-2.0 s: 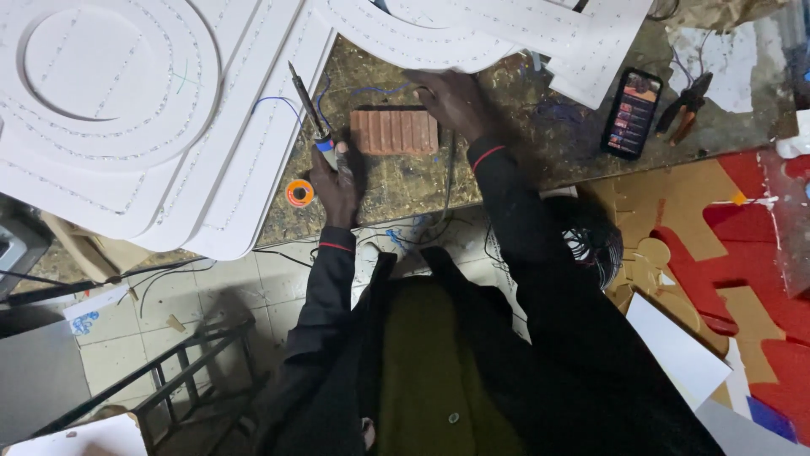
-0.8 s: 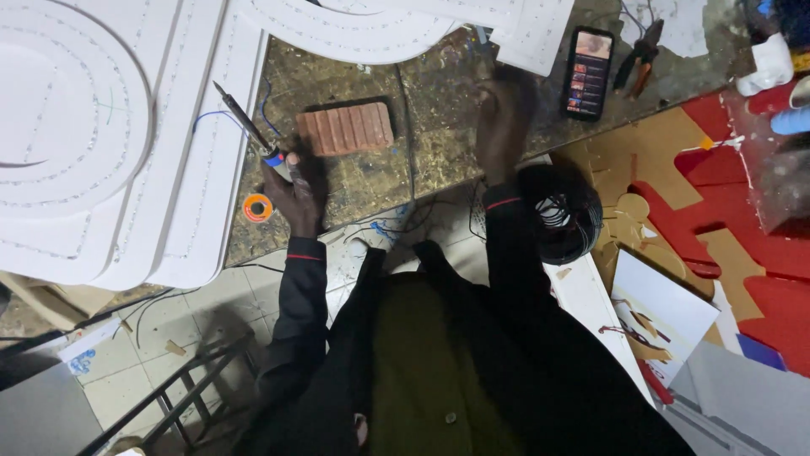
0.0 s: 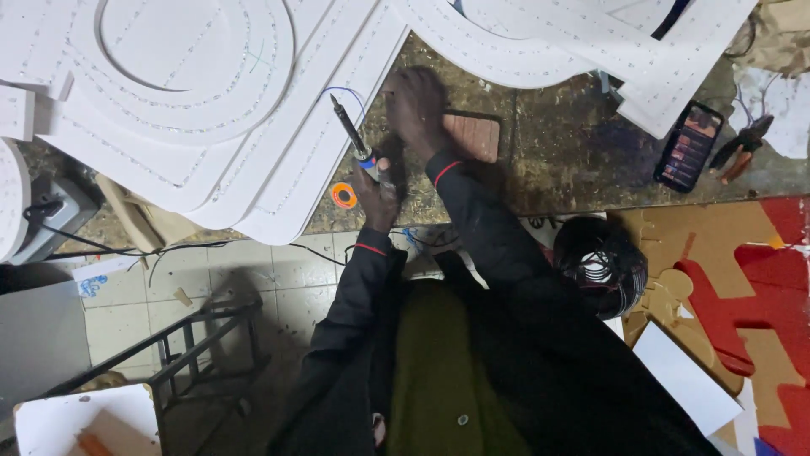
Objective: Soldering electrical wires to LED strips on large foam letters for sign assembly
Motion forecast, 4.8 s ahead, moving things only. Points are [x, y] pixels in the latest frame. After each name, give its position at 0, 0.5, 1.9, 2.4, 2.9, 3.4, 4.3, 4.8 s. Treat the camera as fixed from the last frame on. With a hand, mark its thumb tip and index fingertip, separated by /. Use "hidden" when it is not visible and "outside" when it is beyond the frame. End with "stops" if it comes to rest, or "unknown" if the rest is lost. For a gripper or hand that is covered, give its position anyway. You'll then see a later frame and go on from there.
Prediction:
soldering iron with blue and grey handle: [362, 153] [362, 151] [411, 143] [400, 130] [391, 120] [368, 107] [504, 119] [516, 127]
white foam letter g with LED strips: [177, 13] [177, 13] [177, 13] [177, 13] [177, 13] outside [438, 9] [472, 45]
short bent blue wire piece: [386, 75] [386, 54] hidden hidden hidden hidden hidden hidden
left hand: [381, 162]/[376, 155] [380, 162]/[377, 156] [427, 150]/[416, 155] [417, 142]/[399, 130] [366, 182]/[356, 160] [281, 117]/[233, 68] [377, 191]/[379, 140] [399, 200]/[410, 155]
right hand: [389, 93]/[390, 93] [385, 90]/[382, 83] [760, 83]/[743, 81] [425, 175]/[417, 159] [383, 166]/[381, 153] [363, 149]/[364, 153] [473, 153]/[480, 150] [483, 156]/[488, 148]

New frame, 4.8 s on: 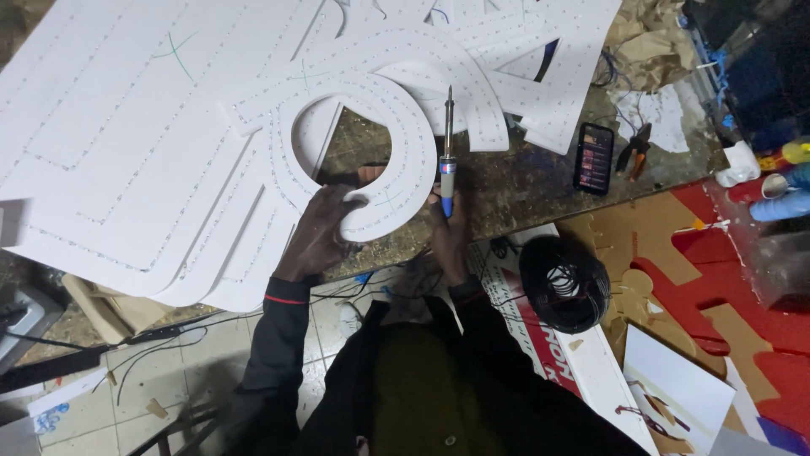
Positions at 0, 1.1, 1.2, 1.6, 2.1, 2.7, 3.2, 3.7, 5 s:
soldering iron with blue and grey handle: [448, 163] [395, 178] [392, 179] [464, 181] [443, 184] [383, 198] [396, 184] [460, 136] [484, 121]
white foam letter g with LED strips: [399, 108] [367, 117] [365, 112] [369, 94] [395, 151] [390, 173] stops
orange spool of solder wire: [313, 242] [313, 242] [313, 242] [313, 242] [313, 242] [315, 237] [325, 200] [377, 203] [320, 176]
left hand: [363, 244]/[365, 203] [332, 222]/[331, 211] [329, 215]/[323, 208] [265, 186]/[269, 183] [241, 136]/[254, 149] [321, 243]/[321, 220] [343, 198]/[323, 181] [394, 205]/[383, 185] [380, 171]/[375, 172]
right hand: [427, 191]/[431, 185] [387, 215]/[392, 208] [386, 217]/[390, 206] [449, 216]/[449, 204] [438, 216]/[436, 210] [388, 225]/[395, 209] [393, 217]/[397, 206] [438, 173]/[443, 166] [495, 150]/[514, 121]

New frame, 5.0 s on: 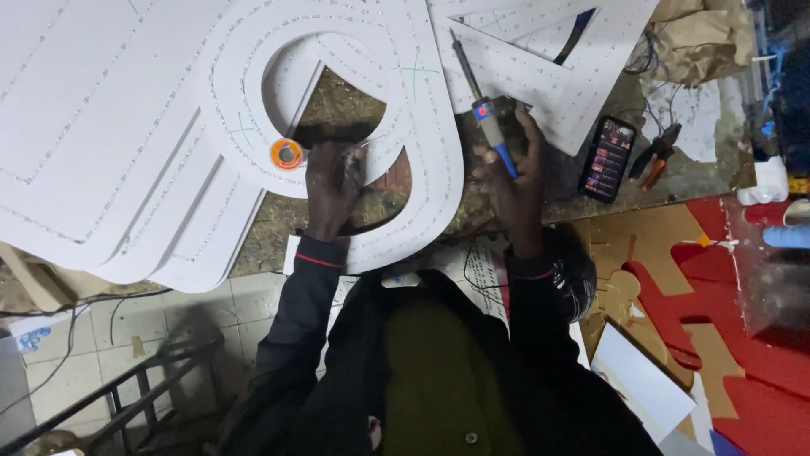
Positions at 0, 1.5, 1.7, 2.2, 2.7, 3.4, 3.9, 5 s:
soldering iron with blue and grey handle: [483, 110] [498, 150] [495, 156] [486, 155] stops
orange spool of solder wire: [286, 155] [317, 137] [338, 122] [347, 118] stops
left hand: [356, 156]/[352, 155] [397, 124]/[391, 121] [405, 123]/[401, 120] [404, 122]/[404, 118] [408, 124]/[405, 120] stops
right hand: [491, 149]/[520, 114] [515, 163]/[515, 157] [515, 165]/[516, 160] [500, 161]/[502, 156] stops

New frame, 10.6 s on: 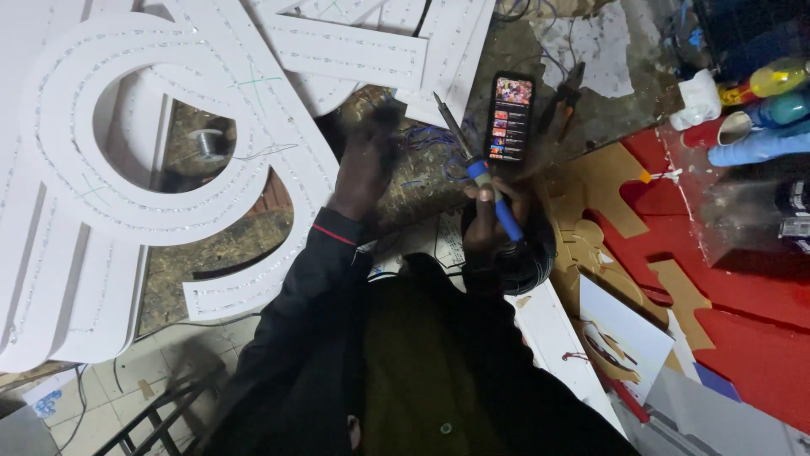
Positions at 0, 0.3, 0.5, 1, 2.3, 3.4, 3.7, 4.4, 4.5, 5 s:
soldering iron with blue and grey handle: [477, 170] [509, 160] [498, 157] [458, 144] [401, 141] [373, 135] [370, 133] [367, 132] [369, 133] [386, 126]
short blue jumper wire: hidden hidden hidden [382, 134] [128, 123] [253, 184] stops
left hand: [399, 144]/[399, 124] [404, 157]/[398, 132] [405, 148]/[405, 142] [393, 135]/[380, 113] [129, 135]/[144, 133] [294, 138]/[299, 136] [294, 138]/[297, 135] [291, 136]/[296, 134] [294, 135]/[297, 133] [301, 134]/[296, 134]
right hand: [479, 190]/[488, 184] [516, 180]/[524, 172] [505, 178]/[511, 173] [461, 170]/[467, 157] [408, 168]/[415, 150] [395, 140]/[389, 125] [389, 136]/[382, 123] [389, 136]/[382, 123] [390, 136]/[383, 123] [408, 131]/[402, 117]

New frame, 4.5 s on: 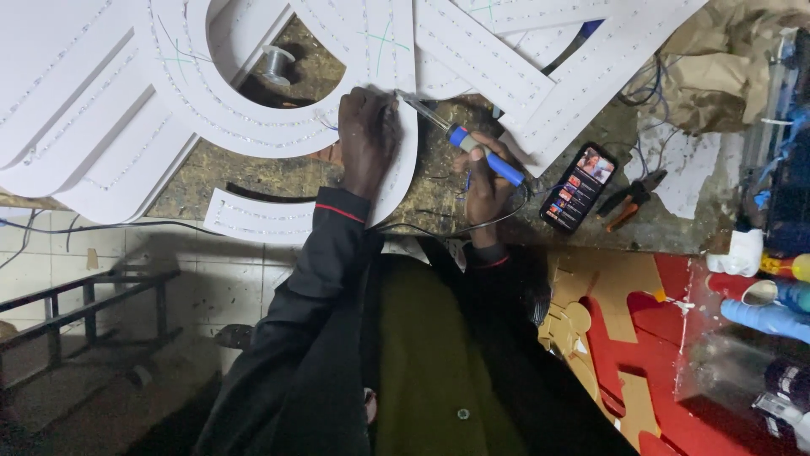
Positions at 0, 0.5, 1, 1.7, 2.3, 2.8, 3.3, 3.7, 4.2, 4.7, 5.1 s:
soldering iron with blue and grey handle: [458, 137] [477, 138] [484, 142] [500, 159] [504, 172] [510, 188] [497, 181] [463, 142] [456, 136] [457, 136] [463, 133]
left hand: [393, 104]/[394, 103] [397, 106]/[390, 102] [389, 113]/[392, 105] [381, 109]/[379, 108] [380, 118]/[380, 108] [386, 111]/[384, 103] [384, 104]/[388, 100] stops
right hand: [476, 149]/[475, 134] [496, 153]/[495, 137] [502, 157]/[500, 144] [516, 176]/[518, 162] [521, 193]/[522, 176] [525, 207]/[525, 192] [514, 201]/[515, 186] [482, 158]/[480, 144] [474, 149]/[474, 137] [474, 149]/[475, 136] [483, 148]/[480, 136]

